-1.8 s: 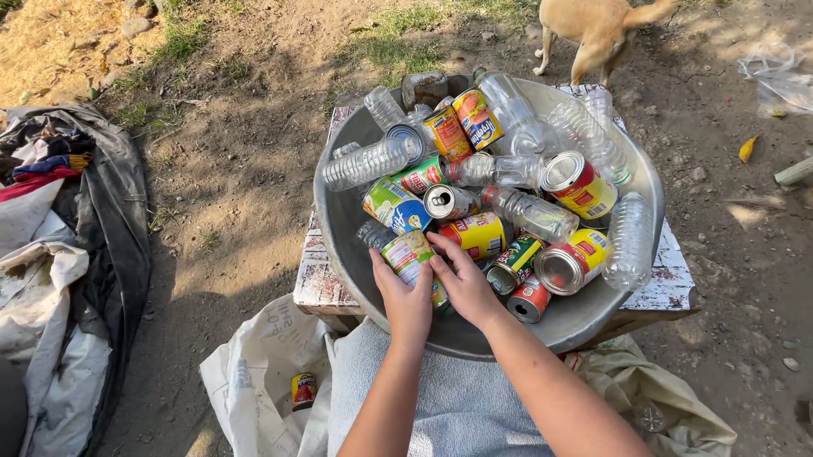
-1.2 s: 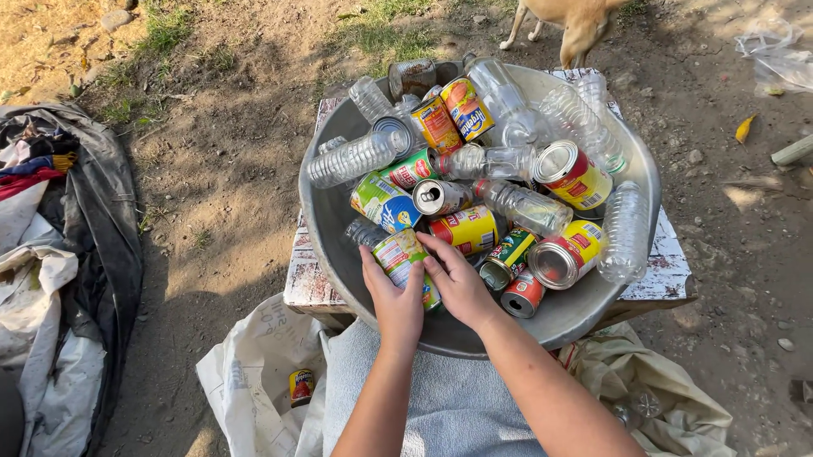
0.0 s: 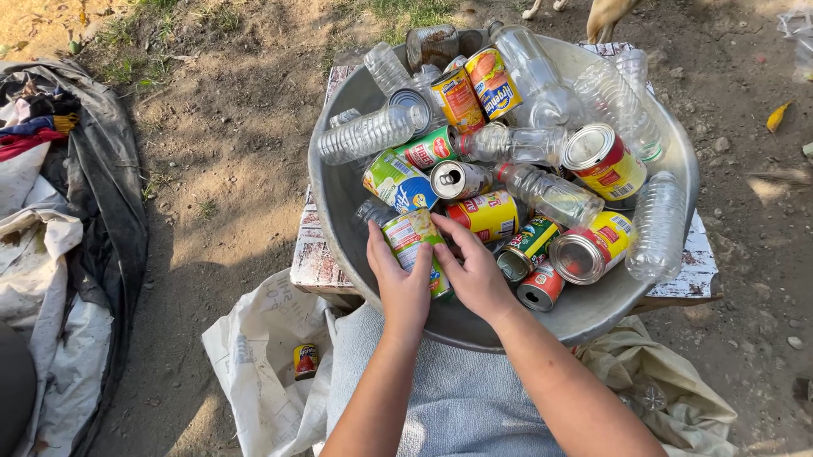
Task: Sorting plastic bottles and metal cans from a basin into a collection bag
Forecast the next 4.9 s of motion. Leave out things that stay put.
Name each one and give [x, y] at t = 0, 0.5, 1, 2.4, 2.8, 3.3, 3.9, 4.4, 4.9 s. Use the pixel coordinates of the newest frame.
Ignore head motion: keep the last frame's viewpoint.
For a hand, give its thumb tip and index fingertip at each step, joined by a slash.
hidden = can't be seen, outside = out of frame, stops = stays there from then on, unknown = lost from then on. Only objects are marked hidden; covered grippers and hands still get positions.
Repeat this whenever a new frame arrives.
green and blue labeled tin can: [418, 250] [391, 248] [336, 255] [220, 301] [224, 308] [235, 313] [249, 318] [257, 321] [263, 324]
left hand: [428, 246]/[370, 221] [408, 243]/[347, 216] [358, 251]/[297, 224] [253, 295]/[185, 288] [254, 308]/[189, 303] [259, 312]/[201, 311] [270, 318]/[214, 318] [278, 320]/[226, 322] [281, 323]/[234, 327]
right hand: [435, 245]/[430, 214] [413, 244]/[407, 212] [365, 248]/[358, 214] [261, 286]/[251, 258] [260, 298]/[251, 273] [266, 305]/[260, 282] [279, 311]/[272, 292] [282, 315]/[276, 300] [281, 322]/[279, 309]

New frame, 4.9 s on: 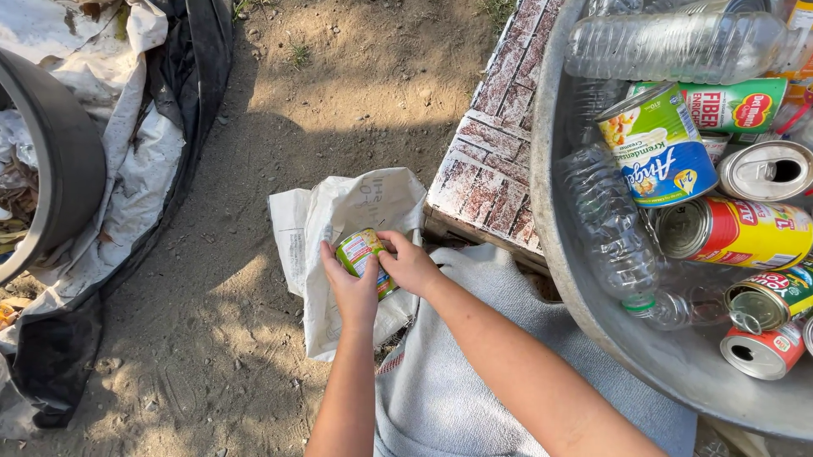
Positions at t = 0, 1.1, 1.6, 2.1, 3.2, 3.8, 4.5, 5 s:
left hand: [376, 256]/[321, 243] [373, 263]/[336, 246] [370, 267]/[337, 247] [368, 268]/[345, 245] [376, 259]/[355, 234] [616, 242]/[591, 173] [754, 247]/[720, 176] [760, 219]/[701, 154]
right hand: [377, 256]/[374, 238] [377, 264]/[379, 246] [375, 267]/[377, 245] [376, 269]/[371, 249] [386, 267]/[376, 247] [666, 290]/[657, 226] [776, 250]/[771, 212] [763, 217]/outside

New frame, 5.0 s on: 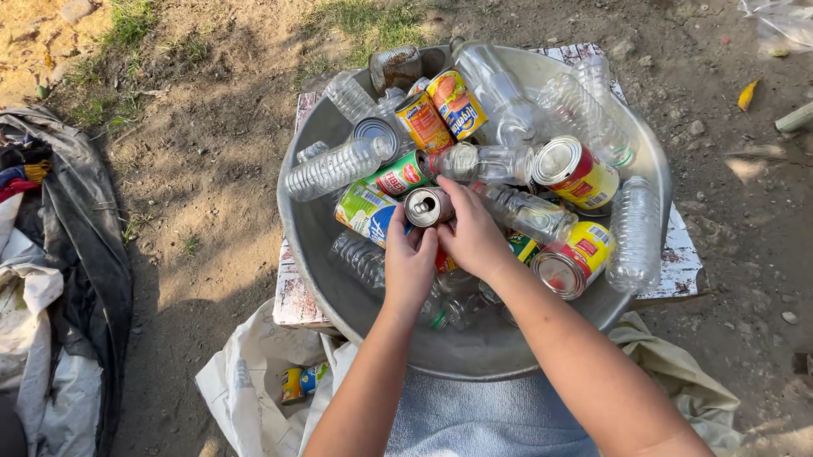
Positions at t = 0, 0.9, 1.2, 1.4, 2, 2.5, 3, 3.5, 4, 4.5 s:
white Del Monte drink can: [431, 207] [417, 198] [408, 196] [396, 201] [239, 265] [193, 309] [210, 331] [236, 342] [262, 347] [266, 349]
left hand: [433, 231]/[399, 206] [409, 216]/[393, 182] [396, 214]/[381, 175] [390, 218]/[366, 179] [241, 282]/[200, 253] [193, 325]/[154, 302] [215, 342]/[181, 327] [239, 350]/[212, 339] [267, 354]/[245, 346] [268, 355]/[249, 349]
right hand: [440, 228]/[439, 176] [409, 221]/[416, 169] [394, 206]/[412, 163] [385, 205]/[396, 165] [254, 258]/[251, 211] [209, 301]/[203, 265] [215, 327]/[212, 296] [239, 339]/[241, 313] [257, 350]/[264, 327] [263, 353]/[270, 329]

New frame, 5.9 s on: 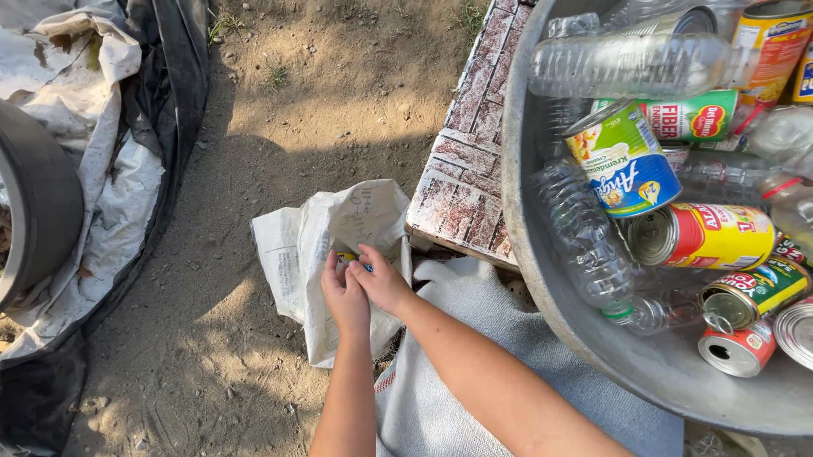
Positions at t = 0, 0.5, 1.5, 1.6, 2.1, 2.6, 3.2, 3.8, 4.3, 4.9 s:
clear ribbed plastic bottle with green neck ring: [586, 239] [586, 239] [586, 239] [586, 239] [583, 232] [595, 229] [607, 225] [629, 222] [635, 223] [659, 219]
left hand: [352, 269]/[333, 249] [405, 255]/[385, 212] [585, 243]/[523, 205] [583, 244]/[521, 207] [594, 246]/[515, 212] [616, 245]/[541, 210] [607, 243]/[544, 204] [622, 239]/[559, 195] [629, 237]/[566, 188] [651, 248]/[594, 188]
right hand: [351, 265]/[359, 248] [425, 308]/[419, 249] [626, 250]/[606, 232] [631, 250]/[609, 236] [584, 283]/[597, 250] [577, 283]/[607, 234] [585, 286]/[622, 228] [617, 270]/[660, 220] [630, 260]/[665, 218] [654, 257]/[672, 220]

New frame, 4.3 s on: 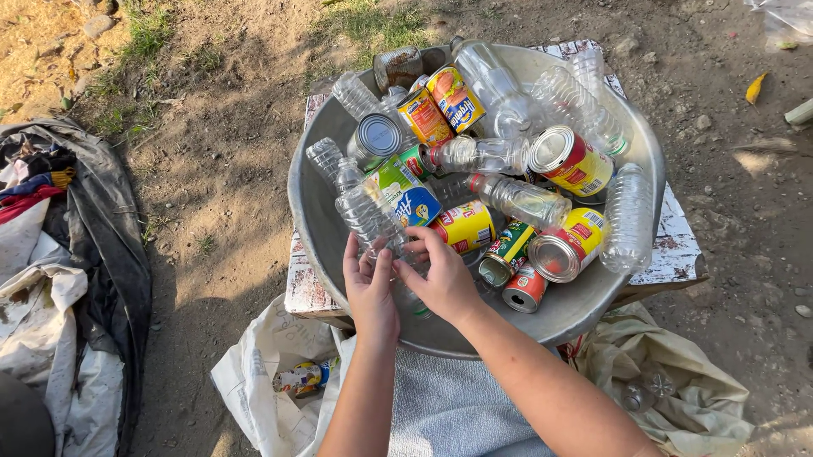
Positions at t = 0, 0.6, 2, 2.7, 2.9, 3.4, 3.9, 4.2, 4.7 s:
clear ribbed plastic bottle with green neck ring: [381, 241] [389, 234] [489, 224] [605, 236] [626, 240] [686, 261] [739, 298] [742, 327] [723, 363]
left hand: [386, 251]/[352, 236] [395, 252]/[359, 230] [482, 248]/[441, 212] [583, 264]/[539, 214] [599, 268]/[554, 219] [657, 291]/[613, 234] [713, 324]/[677, 268] [720, 346]/[691, 295] [710, 375]/[687, 333]
right hand: [395, 264]/[408, 231] [405, 256]/[417, 230] [490, 255]/[505, 221] [586, 275]/[604, 239] [601, 281]/[617, 243] [657, 301]/[672, 268] [711, 333]/[723, 307] [717, 353]/[720, 336] [711, 383]/[709, 376]

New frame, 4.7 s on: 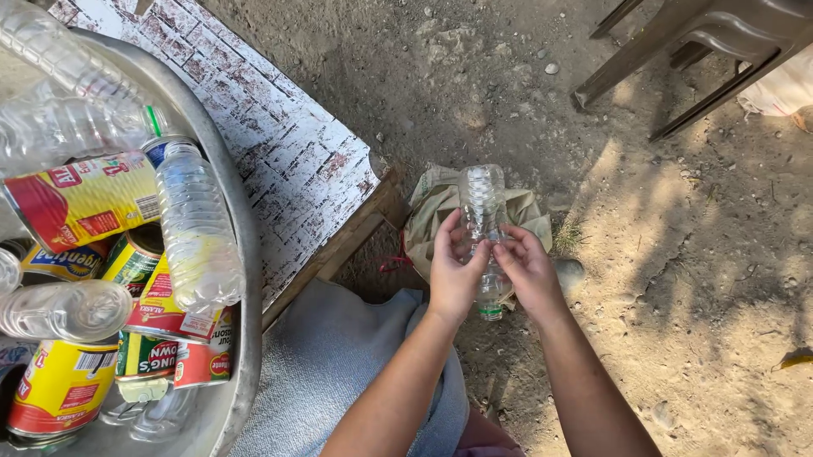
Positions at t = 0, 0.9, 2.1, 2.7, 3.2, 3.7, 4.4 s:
clear ribbed plastic bottle with green neck ring: [485, 235] [485, 266] [480, 259] [490, 255] [483, 247] stops
left hand: [491, 243]/[460, 210] [494, 264]/[469, 243] [485, 272]/[471, 254] [497, 269]/[484, 248] [497, 267]/[486, 245] [483, 276]/[477, 254] [397, 342]/[403, 333]
right hand: [497, 247]/[503, 230] [496, 269]/[499, 264] [488, 257]/[495, 267] [502, 257]/[505, 262] [501, 254]/[503, 251] [474, 278]/[474, 279] [400, 394]/[383, 377]

